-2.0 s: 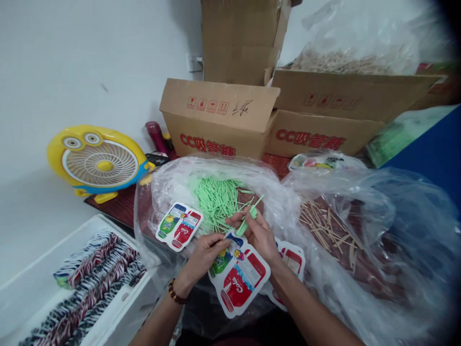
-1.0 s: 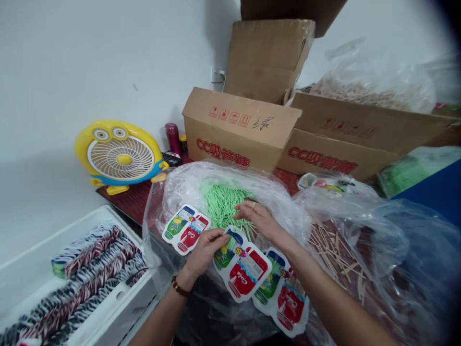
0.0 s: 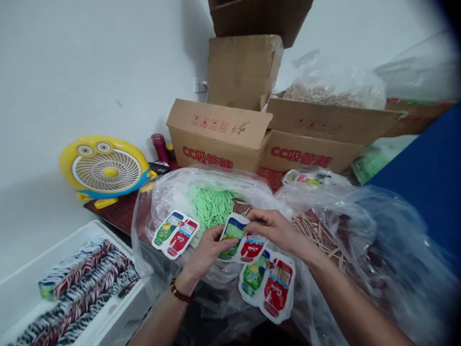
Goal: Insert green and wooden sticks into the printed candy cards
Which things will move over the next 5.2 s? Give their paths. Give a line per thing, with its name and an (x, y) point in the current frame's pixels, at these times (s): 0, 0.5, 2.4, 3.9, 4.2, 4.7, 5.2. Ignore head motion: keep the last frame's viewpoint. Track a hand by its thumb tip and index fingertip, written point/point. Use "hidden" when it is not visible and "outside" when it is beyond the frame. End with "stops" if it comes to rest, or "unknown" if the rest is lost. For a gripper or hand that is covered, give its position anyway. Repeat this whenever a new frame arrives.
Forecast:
printed cola and lime candy card: (243, 240) (267, 247) (202, 245) (260, 266) (262, 269) (255, 263) (257, 273)
bunch of green sticks: (233, 233) (255, 236) (190, 237) (245, 246) (247, 248) (245, 248) hidden
left hand: (240, 241)/(241, 232) (260, 244)/(262, 239) (198, 242)/(196, 234) (253, 256)/(253, 250) (255, 258)/(255, 251) (256, 256)/(253, 245) (266, 264)/(260, 258)
right hand: (246, 227)/(246, 228) (267, 232)/(265, 235) (240, 218)/(237, 220) (248, 235)/(242, 239) (251, 237)/(247, 245) (259, 240)/(256, 240) (264, 252)/(266, 255)

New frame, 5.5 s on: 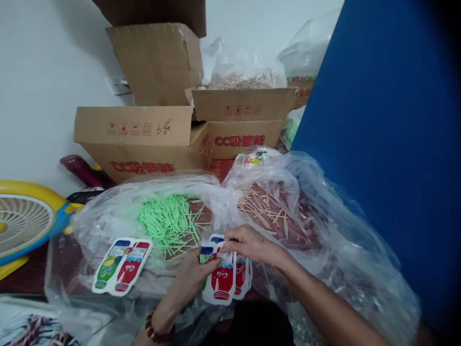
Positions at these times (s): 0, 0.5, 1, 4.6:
printed cola and lime candy card: (218, 273) (213, 274) (209, 277) (222, 282)
left hand: (221, 261)/(221, 262) (220, 260)/(216, 263) (216, 262)/(213, 264) (228, 267)/(227, 270)
right hand: (220, 251)/(227, 255) (242, 201)/(241, 200) (243, 201)/(239, 201) unknown

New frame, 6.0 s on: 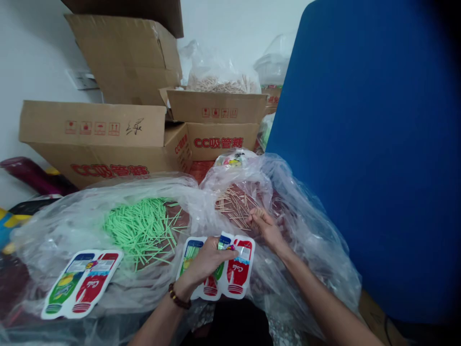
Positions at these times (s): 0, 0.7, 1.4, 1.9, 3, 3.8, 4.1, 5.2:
printed cola and lime candy card: (230, 265) (223, 270) (220, 263) (212, 254) (197, 249) (196, 248) (195, 252) (202, 272)
bunch of wooden sticks: (254, 215) (243, 221) (232, 231) (219, 242) (204, 238) (204, 235) (202, 239) hidden
left hand: (238, 253)/(236, 258) (229, 256)/(229, 257) (228, 251)/(229, 249) (219, 240)/(220, 238) (203, 241)/(201, 236) (200, 241)/(199, 240) (201, 247)/(201, 243) (63, 282)/(54, 278)
right hand: (251, 216)/(250, 216) (243, 216)/(241, 215) (231, 228)/(228, 227) (225, 234)/(215, 221) (200, 249)/(199, 239) (206, 244)/(210, 242) (205, 245)/(207, 241) (154, 226)/(158, 227)

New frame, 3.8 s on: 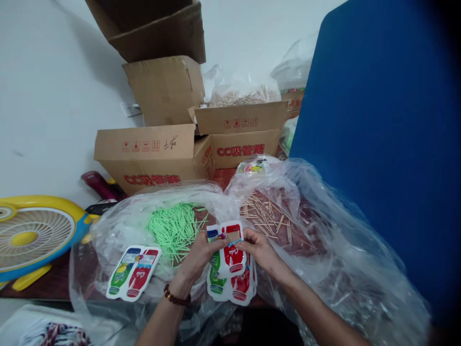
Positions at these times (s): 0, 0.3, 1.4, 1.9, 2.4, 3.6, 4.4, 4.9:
printed cola and lime candy card: (225, 249) (224, 253) (230, 275) stops
printed cola and lime candy card: (134, 272) (134, 272) (138, 272) (135, 271) (125, 273) (147, 278) (147, 283) (152, 291)
left hand: (231, 242)/(229, 241) (231, 248)/(230, 244) (121, 268)/(115, 265) (124, 263)/(121, 260) (113, 262)/(117, 259) (140, 265)/(144, 260) (141, 267)/(146, 264) (150, 267)/(150, 272)
right hand: (235, 245)/(239, 245) (235, 246)/(236, 243) (187, 227)/(190, 228) (185, 229)/(189, 227) (183, 229)/(185, 225) (183, 229)/(183, 230) (182, 231)/(185, 233) (175, 216)/(178, 216)

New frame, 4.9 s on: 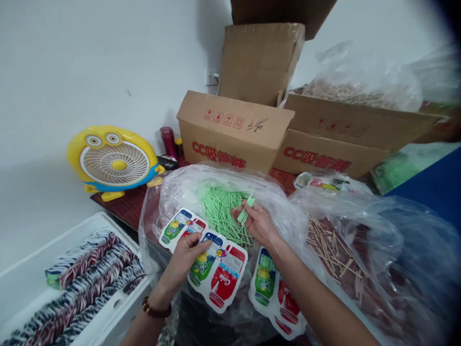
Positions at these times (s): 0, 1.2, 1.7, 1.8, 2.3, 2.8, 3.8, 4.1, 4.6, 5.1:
printed cola and lime candy card: (217, 270) (230, 283) (247, 289) (249, 289) (249, 271) (244, 260) (246, 255) (246, 250) (251, 242) (259, 241)
bunch of green sticks: (246, 210) (238, 236) (267, 226) (266, 230) (251, 229) (237, 241) (236, 234) (236, 233) (239, 231) (246, 228)
left hand: (213, 242)/(209, 246) (231, 247)/(220, 257) (240, 251)/(233, 266) (241, 250)/(236, 264) (240, 241)/(241, 243) (234, 235)/(235, 237) (236, 225)/(239, 226) (235, 222)/(238, 226) (247, 238)/(248, 231) (253, 236)/(252, 231)
right hand: (246, 203)/(244, 204) (234, 239)/(238, 244) (268, 221)/(258, 221) (268, 223)/(260, 224) (258, 217)/(247, 217) (242, 219)/(240, 216) (242, 221)/(233, 225) (242, 222)/(234, 226) (249, 222)/(247, 228) (261, 224)/(259, 225)

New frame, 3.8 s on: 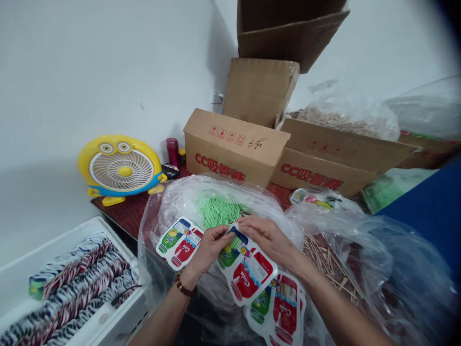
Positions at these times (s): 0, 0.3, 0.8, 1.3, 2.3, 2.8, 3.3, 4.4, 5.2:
printed cola and lime candy card: (244, 265) (244, 260) (249, 253) (257, 253) (290, 300) (282, 290) (279, 288) (291, 307) (292, 306)
bunch of green sticks: (236, 244) (236, 243) (238, 242) (245, 239) hidden hidden hidden hidden hidden
left hand: (235, 235)/(238, 237) (235, 233)/(238, 237) (246, 249)/(247, 242) (251, 247)/(251, 243) (297, 286)/(291, 283) (290, 280)/(280, 280) (287, 278)/(277, 278) (301, 295)/(290, 290) (300, 296)/(292, 291)
right hand: (242, 231)/(233, 235) (242, 232)/(234, 236) (248, 233)/(246, 239) (259, 236)/(257, 237) (295, 276)/(299, 280) unknown

